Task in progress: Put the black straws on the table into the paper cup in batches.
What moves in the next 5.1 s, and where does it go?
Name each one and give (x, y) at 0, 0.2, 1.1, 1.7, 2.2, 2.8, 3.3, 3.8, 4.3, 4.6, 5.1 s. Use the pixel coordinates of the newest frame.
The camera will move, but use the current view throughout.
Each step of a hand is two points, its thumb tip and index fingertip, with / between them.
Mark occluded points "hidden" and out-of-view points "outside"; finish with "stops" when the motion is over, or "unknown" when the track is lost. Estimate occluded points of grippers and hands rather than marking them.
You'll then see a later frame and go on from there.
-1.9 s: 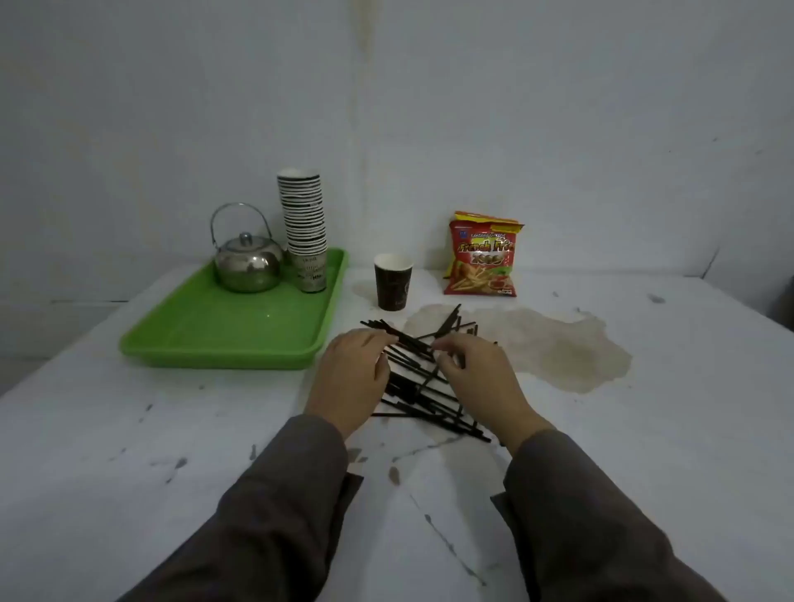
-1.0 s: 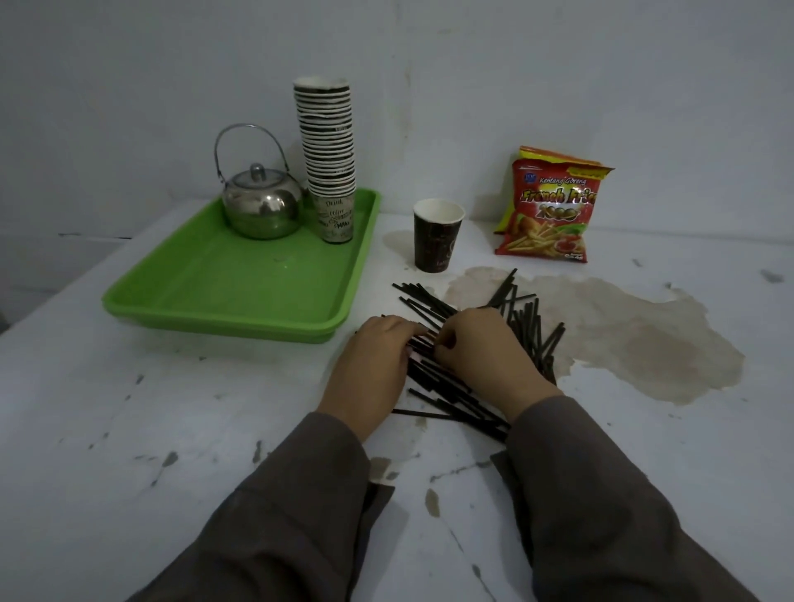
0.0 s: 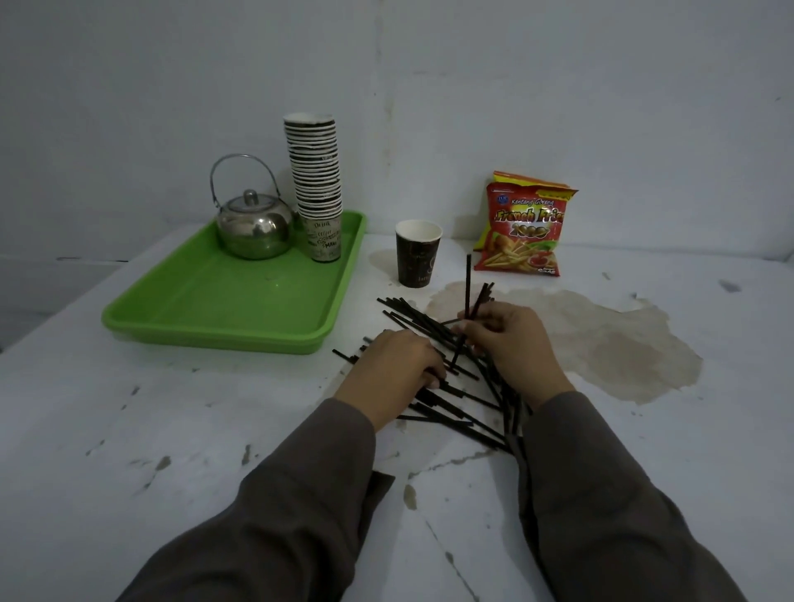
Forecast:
bunch of black straws: (466, 315) (464, 325) (464, 323) (449, 184) (430, 225) (422, 233) stops
bunch of black straws: (395, 375) (404, 370) (413, 322) (415, 177) (411, 221) (403, 234) stops
bunch of black straws: hidden hidden hidden hidden hidden hidden (434, 387) (433, 386) (452, 318) (446, 307) (445, 288)
bunch of black straws: hidden hidden hidden hidden hidden hidden (401, 373) (391, 375) (404, 345) (406, 324) (409, 320)
left hand: (440, 375)/(446, 366) (436, 372)/(442, 370) (421, 309)/(422, 295) (414, 166)/(412, 159) (426, 209)/(410, 202) (421, 317)/(425, 308) (412, 379)/(420, 369) (411, 378)/(424, 368) (414, 343)/(416, 333) (411, 326)/(408, 318) (416, 327)/(416, 319)
right hand: (458, 323)/(456, 317) (454, 331)/(455, 334) (450, 337)/(452, 340) (437, 199)/(442, 201) (421, 212)/(437, 190) (431, 322)/(426, 317) (423, 369)/(419, 352) (422, 371)/(439, 379) (451, 320)/(444, 311) (437, 321)/(434, 319) (432, 304)/(429, 306)

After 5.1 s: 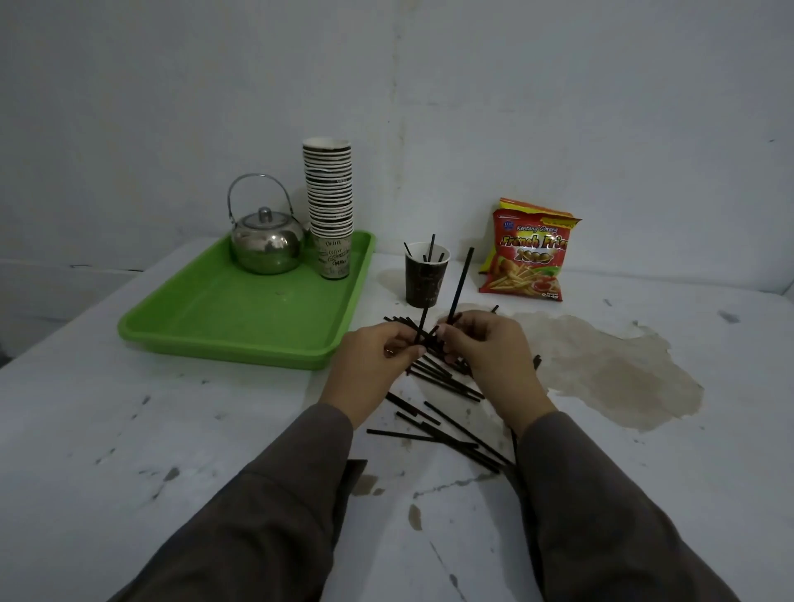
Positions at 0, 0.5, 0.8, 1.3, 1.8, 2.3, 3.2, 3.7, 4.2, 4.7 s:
bunch of black straws: (453, 310) (444, 303) (451, 269) (454, 196) (437, 250) (442, 252) hidden hidden hidden hidden
bunch of black straws: (417, 340) (426, 337) (429, 283) (420, 202) (423, 245) (427, 247) hidden hidden hidden hidden
bunch of black straws: hidden hidden (438, 442) (438, 442) (438, 442) (438, 442) (446, 436) (449, 424) (480, 357) (461, 363)
bunch of black straws: hidden hidden (396, 402) (396, 402) (396, 402) (396, 402) (395, 399) (401, 396) (414, 349) (414, 364)
left hand: (423, 347)/(424, 339) (435, 330)/(437, 322) (436, 295)/(431, 292) (428, 208)/(421, 203) (430, 226)/(417, 211) (422, 290)/(432, 276) (400, 397)/(407, 392) (397, 388)/(409, 384) (416, 355)/(425, 346) (420, 358)/(424, 335)
right hand: (440, 325)/(437, 327) (434, 317)/(431, 321) (440, 286)/(438, 287) (443, 204)/(447, 205) (432, 219)/(452, 203) (448, 279)/(446, 272) (439, 428)/(438, 423) (437, 415)/(444, 412) (478, 352)/(477, 336) (455, 360)/(453, 353)

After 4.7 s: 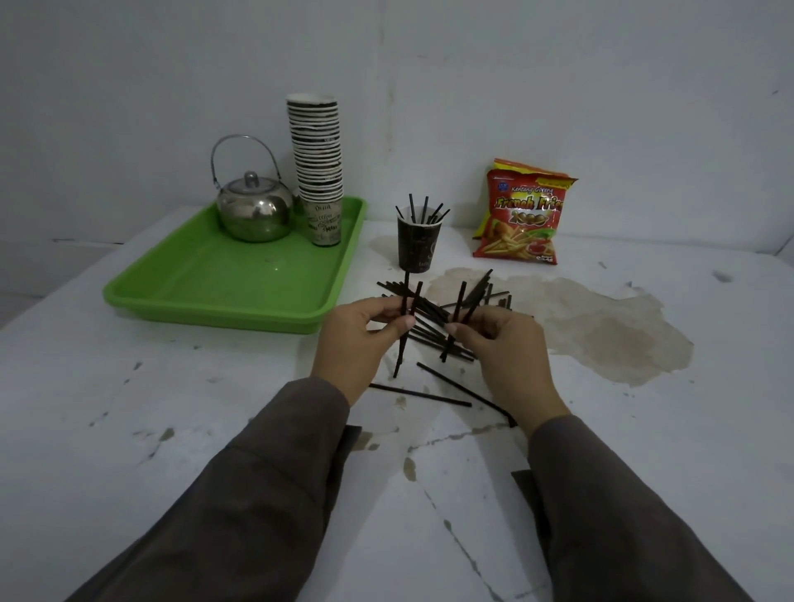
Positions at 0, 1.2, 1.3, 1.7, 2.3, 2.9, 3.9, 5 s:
bunch of black straws: (454, 323) (427, 208) (426, 211) hidden hidden hidden hidden hidden
bunch of black straws: (407, 323) (411, 206) (410, 205) hidden hidden hidden hidden hidden
bunch of black straws: (466, 392) (466, 392) (466, 392) (466, 392) (470, 394) (490, 344) (490, 335) (478, 298)
bunch of black straws: (419, 395) (419, 395) (419, 395) (419, 395) (423, 396) (417, 335) (422, 337) (426, 303)
left hand: (413, 317)/(416, 293) (422, 194)/(408, 164) (421, 189)/(405, 150) (409, 262)/(414, 243) (445, 404)/(447, 388) (423, 331)/(427, 336) (445, 329)/(452, 330) (432, 298)/(430, 286)
right hand: (448, 319)/(446, 312) (425, 177)/(444, 158) (429, 169)/(447, 144) (440, 238)/(437, 227) (453, 372)/(452, 360) (471, 333)/(475, 340) (485, 322)/(500, 328) (472, 294)/(469, 281)

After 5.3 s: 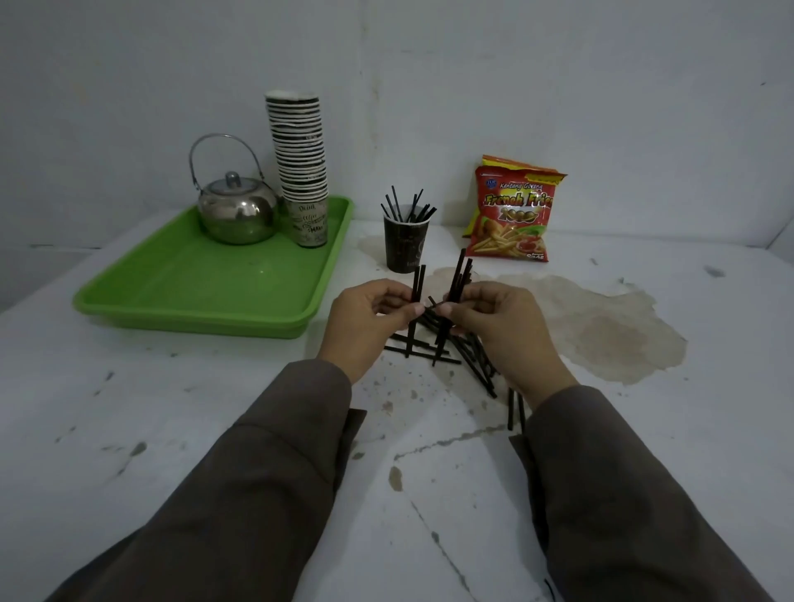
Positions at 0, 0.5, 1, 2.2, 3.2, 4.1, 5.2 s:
bunch of black straws: (452, 305) (450, 261) (431, 154) (415, 196) hidden hidden hidden
bunch of black straws: (414, 310) (405, 272) (395, 168) (401, 200) hidden hidden hidden
bunch of black straws: hidden hidden hidden hidden (462, 328) (459, 301) (462, 296)
bunch of black straws: hidden (403, 339) (403, 339) (403, 339) (407, 344) (405, 345) (405, 301)
left hand: (421, 308)/(416, 295) (409, 274)/(404, 262) (402, 167)/(398, 159) (386, 256)/(394, 241) (425, 343)/(426, 334) (423, 336)/(430, 334) (410, 278)/(411, 269)
right hand: (441, 307)/(442, 304) (439, 269)/(440, 265) (423, 155)/(430, 160) (456, 252)/(455, 242) (452, 327)/(457, 327) (462, 304)/(459, 318) (457, 297)/(451, 298)

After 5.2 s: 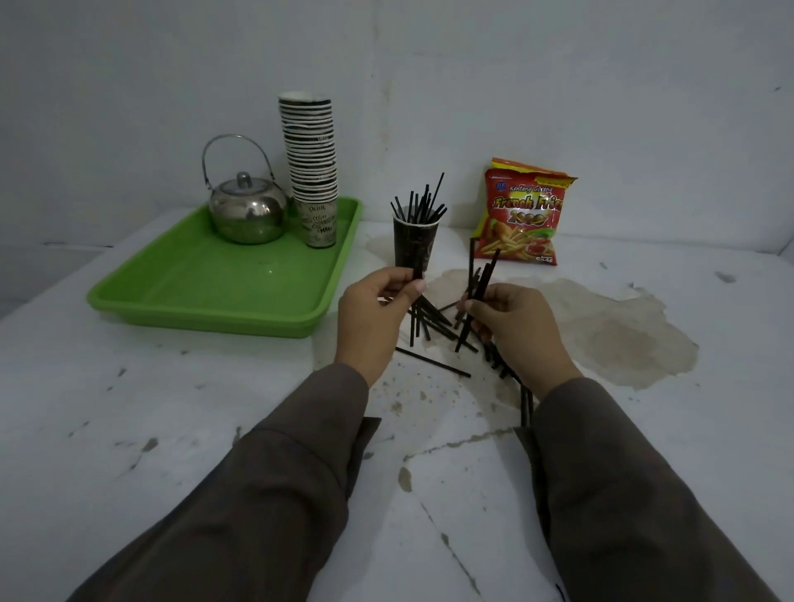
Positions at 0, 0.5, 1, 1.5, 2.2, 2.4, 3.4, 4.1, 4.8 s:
bunch of black straws: (473, 298) (468, 278) (450, 162) (436, 169) (423, 190) (424, 191) (422, 200) hidden hidden
bunch of black straws: (416, 302) (409, 278) (397, 167) (406, 180) (405, 204) (410, 212) (410, 212) hidden hidden
bunch of black straws: hidden hidden hidden hidden hidden hidden (526, 397) (531, 399) (530, 375)
bunch of black straws: (428, 361) (428, 361) (428, 361) (428, 361) (428, 361) (428, 361) (428, 361) (431, 359) (464, 347)
left hand: (421, 279)/(422, 270) (412, 267)/(410, 257) (397, 160)/(397, 153) (410, 168)/(406, 167) (409, 194)/(402, 183) (411, 187)/(409, 177) (414, 261)/(425, 252) (450, 358)/(456, 350) (488, 346)/(501, 332)
right hand: (467, 299)/(461, 299) (454, 289)/(453, 286) (442, 170)/(445, 167) (425, 178)/(427, 178) (414, 188)/(421, 194) (419, 165)/(423, 179) (469, 243)/(457, 234) (506, 374)/(550, 389) (524, 374)/(542, 387)

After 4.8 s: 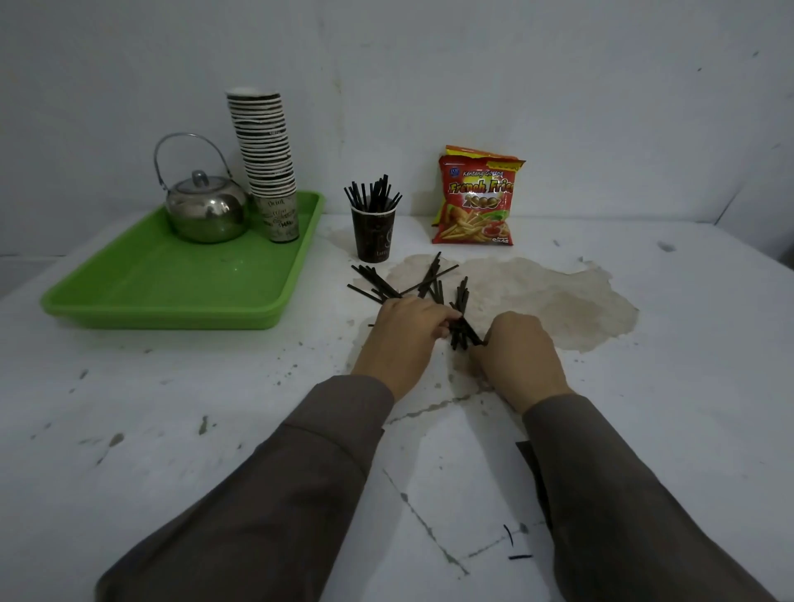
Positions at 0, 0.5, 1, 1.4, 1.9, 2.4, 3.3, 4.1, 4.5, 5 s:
bunch of black straws: (481, 345) (490, 342) (465, 292) (420, 165) (385, 146) (380, 189) (378, 194) hidden hidden hidden
bunch of black straws: (422, 325) (453, 325) (410, 267) (371, 165) (358, 148) (363, 193) (365, 195) hidden hidden hidden
bunch of black straws: hidden hidden (497, 378) (497, 378) (497, 378) (497, 378) (497, 378) (492, 376) (490, 371) (481, 356)
left hand: (444, 323)/(456, 309) (463, 325)/(475, 321) (424, 261)/(423, 245) (376, 159)/(370, 144) (360, 133)/(356, 119) (368, 184)/(359, 157) (417, 285)/(430, 273) (429, 326)/(478, 314) (450, 326)/(469, 311) (452, 325)/(466, 320)
right hand: (481, 346)/(494, 356) (477, 339)/(487, 351) (464, 294)/(462, 297) (417, 180)/(417, 185) (378, 155)/(381, 157) (377, 186)/(384, 165) (460, 277)/(463, 277) (470, 345)/(494, 345) (466, 332)/(495, 337) (474, 332)/(494, 343)

